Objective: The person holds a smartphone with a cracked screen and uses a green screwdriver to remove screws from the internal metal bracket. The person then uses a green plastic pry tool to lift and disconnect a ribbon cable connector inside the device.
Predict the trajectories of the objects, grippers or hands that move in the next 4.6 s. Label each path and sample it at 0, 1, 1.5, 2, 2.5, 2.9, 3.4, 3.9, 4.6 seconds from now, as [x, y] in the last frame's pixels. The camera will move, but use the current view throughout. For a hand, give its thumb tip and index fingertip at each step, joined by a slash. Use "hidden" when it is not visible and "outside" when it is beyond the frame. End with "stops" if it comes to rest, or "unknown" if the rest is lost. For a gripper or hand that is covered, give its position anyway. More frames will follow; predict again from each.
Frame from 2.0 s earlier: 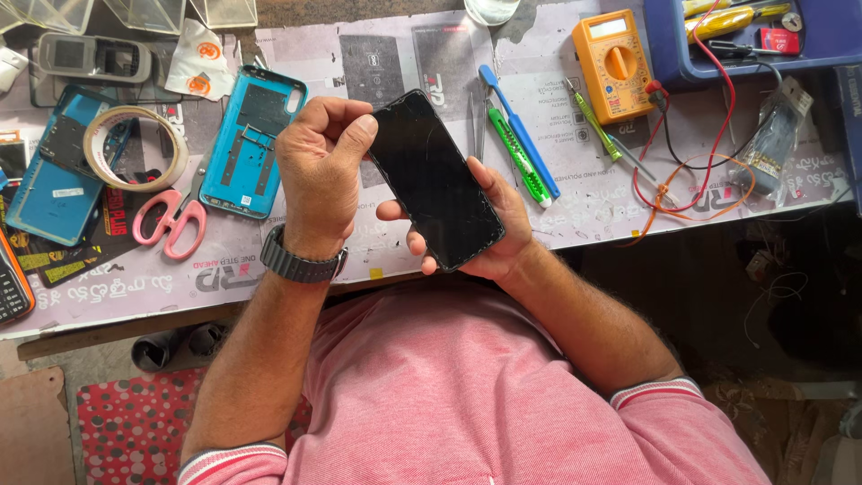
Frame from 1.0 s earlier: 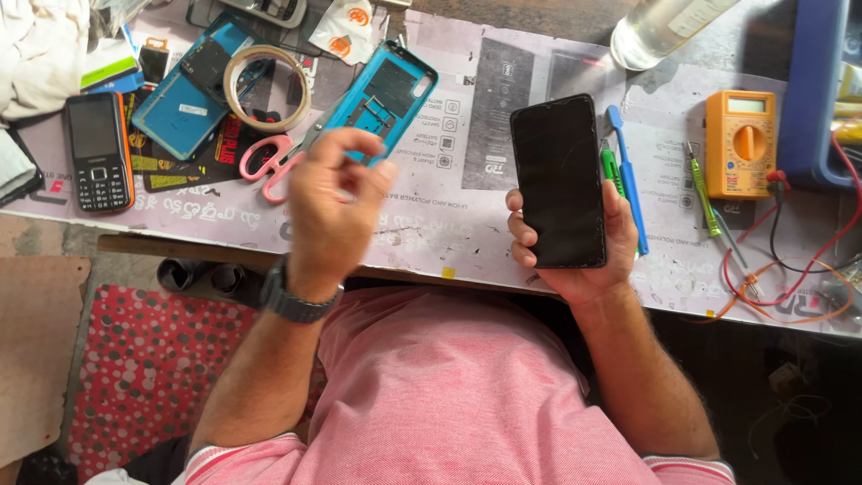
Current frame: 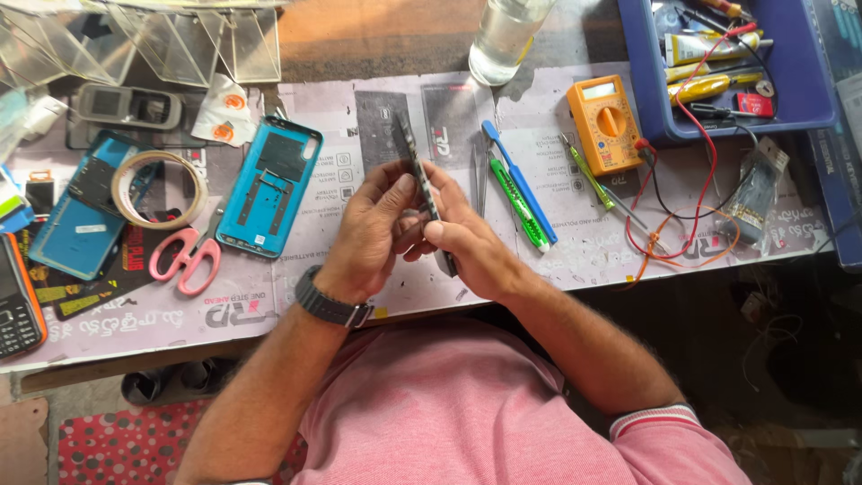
smartphone with cracked screen: [426, 193] [413, 170] [411, 194] [413, 196] stops
left hand: [401, 182]/[416, 170] [419, 150]/[431, 142] [418, 180]/[426, 168] [419, 186]/[429, 172] [419, 185]/[427, 170] [419, 187]/[427, 168] [420, 188]/[426, 171] [423, 189]/[429, 168] [429, 190]/[428, 159]
right hand: [432, 228]/[414, 165] [445, 139]/[429, 148] [440, 170]/[439, 165] [440, 186]/[444, 176] [439, 188]/[444, 178] [438, 190]/[443, 176] [441, 192]/[444, 179] stops

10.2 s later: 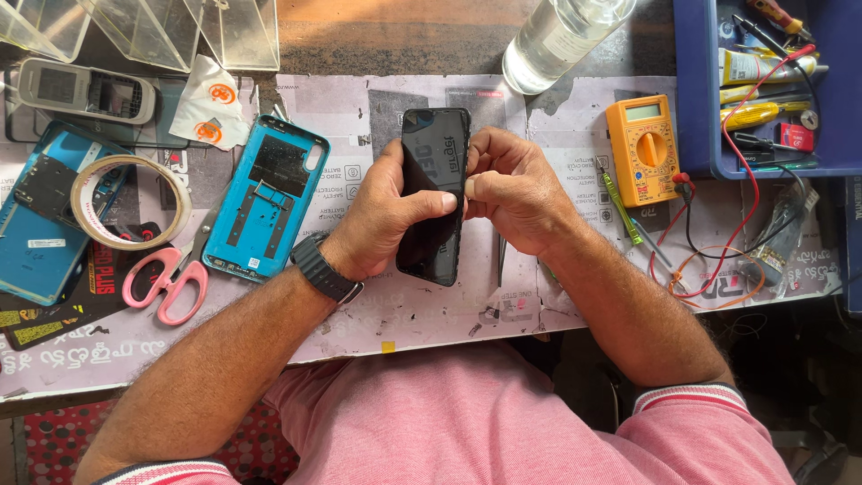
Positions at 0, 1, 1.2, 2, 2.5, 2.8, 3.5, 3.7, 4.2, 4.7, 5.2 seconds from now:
smartphone with cracked screen: [434, 197] [441, 182] stops
left hand: [447, 199]/[439, 156] [414, 163]/[440, 144] [413, 163]/[435, 142] [412, 166]/[437, 138] [414, 165]/[437, 135] [412, 169]/[436, 144] [410, 166]/[438, 143] [409, 166]/[434, 133] [411, 168]/[434, 144] [411, 168]/[438, 139] [411, 166]/[433, 137]
right hand: [468, 183]/[470, 168] [503, 151]/[484, 134] [497, 153]/[482, 140] [481, 161]/[479, 142] [479, 162]/[478, 144] [481, 160]/[479, 143] [484, 157]/[481, 144] [485, 156]/[482, 145] [484, 157]/[481, 146] [481, 164]/[473, 142] [470, 184]/[461, 159]

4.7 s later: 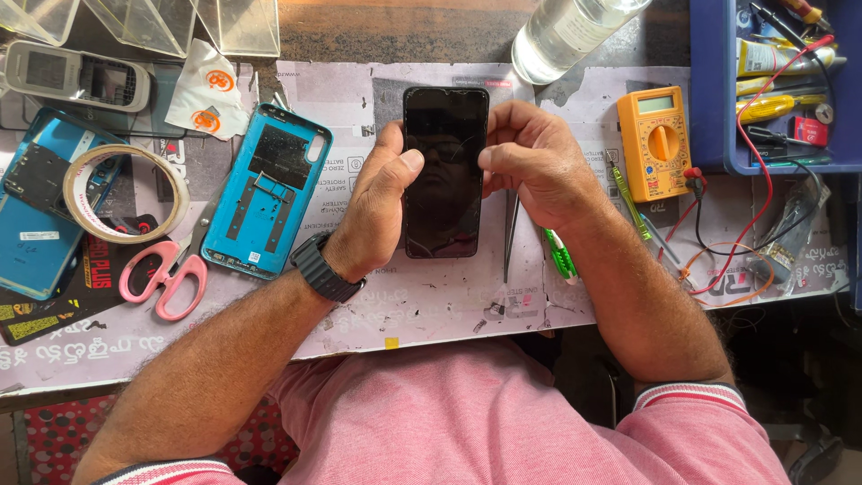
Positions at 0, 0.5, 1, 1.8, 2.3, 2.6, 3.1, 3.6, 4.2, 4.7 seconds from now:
smartphone with cracked screen: [444, 172] [440, 171] [438, 171] [433, 196] [434, 162] [433, 158] stops
blue toothbrush: hidden hidden hidden hidden [549, 165] [549, 165] [552, 178] [570, 174] [577, 168] [577, 168]
bright green plastic pry tool: [556, 248] [556, 248] [556, 248] [556, 248] [556, 248] [556, 248] [556, 248] [556, 248] [585, 204] [602, 192]
left hand: [412, 159]/[440, 129] [413, 156]/[435, 127] [412, 161]/[432, 131] [434, 183]/[434, 150] [436, 156]/[434, 120] [439, 157]/[435, 114] [435, 153]/[434, 112] [433, 158]/[433, 111] [431, 158]/[431, 113] [435, 155]/[417, 136]
right hand: [485, 155]/[477, 132] [473, 176]/[464, 150] [465, 171]/[453, 161] [472, 137]/[464, 168] [501, 225]/[516, 209] [545, 231]/[552, 214] [547, 214]/[573, 177] [584, 206]/[592, 200] [570, 204]/[578, 200] [614, 222]/[604, 179]

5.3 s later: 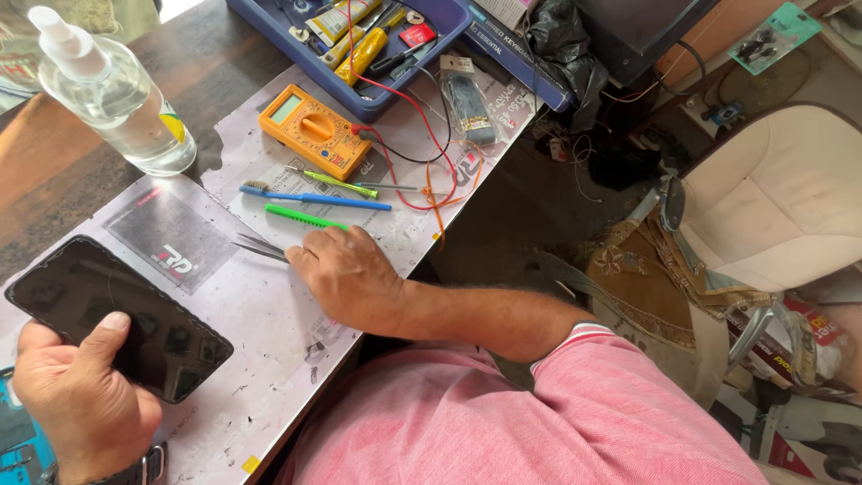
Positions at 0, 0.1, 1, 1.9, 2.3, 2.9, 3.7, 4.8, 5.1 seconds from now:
smartphone with cracked screen: [119, 319] [122, 318] [106, 326] [109, 332] [108, 332] [108, 337] [125, 332] [113, 376] [117, 380]
metal tweezers: [276, 252] [276, 253] [345, 189] [315, 226] [301, 243] stops
left hand: [117, 317]/[89, 303] [121, 316]/[91, 300] [110, 324]/[69, 294] [107, 325]/[69, 297] [108, 326]/[68, 298] [110, 331]/[71, 312] [82, 324]/[83, 305] outside/[132, 291] outside/[147, 294]
right hand: [306, 271]/[297, 259] [304, 266]/[291, 249] [356, 197]/[357, 183] [315, 215]/[327, 209] [326, 210]/[322, 195] [253, 303]/[212, 270] [167, 347]/[157, 292] [163, 361]/[142, 330] [165, 367]/[145, 336]

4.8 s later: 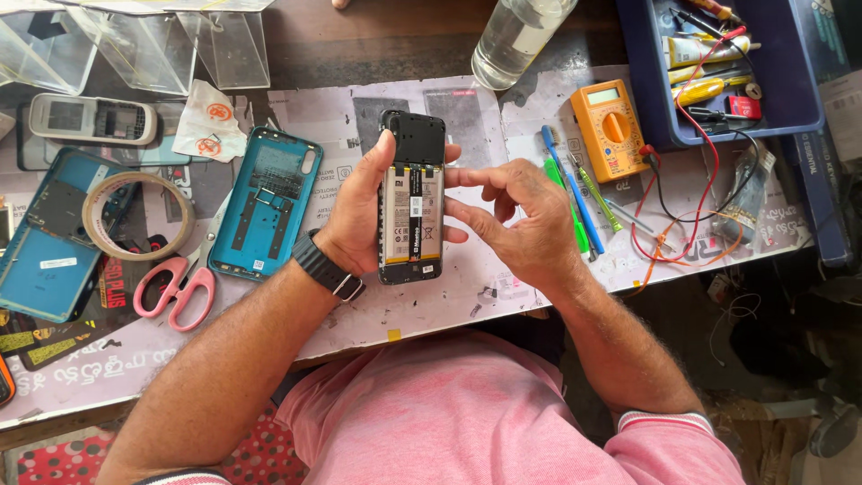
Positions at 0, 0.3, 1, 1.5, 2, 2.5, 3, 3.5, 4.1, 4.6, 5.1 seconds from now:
smartphone with cracked screen: [411, 197] [413, 201] [413, 197] [413, 198] [412, 200] [422, 213] [445, 217] [440, 223] [446, 229] [439, 239] [442, 232]
yellow-green screwdriver: [597, 194] [597, 194] [597, 194] [597, 194] [597, 194] [597, 194] [597, 194] [597, 187] [591, 186] [558, 191] [478, 158]
left hand: [380, 129]/[459, 148] [367, 132]/[465, 158] [355, 129]/[465, 152] [356, 130]/[464, 154] [356, 133]/[465, 155] [411, 177]/[473, 169] [438, 195]/[453, 179] [435, 207]/[422, 155] [433, 210]/[420, 166] [420, 204]/[419, 178] [423, 209]/[419, 174]
right hand: [451, 211]/[461, 180] [455, 216]/[468, 185] [467, 241]/[476, 223] [468, 236]/[478, 224] [479, 226]/[490, 219] [475, 215]/[486, 211] [510, 212]/[523, 209] [606, 204]/[613, 197] [600, 199]/[611, 196] [567, 220]/[556, 181] [478, 171]/[485, 153]

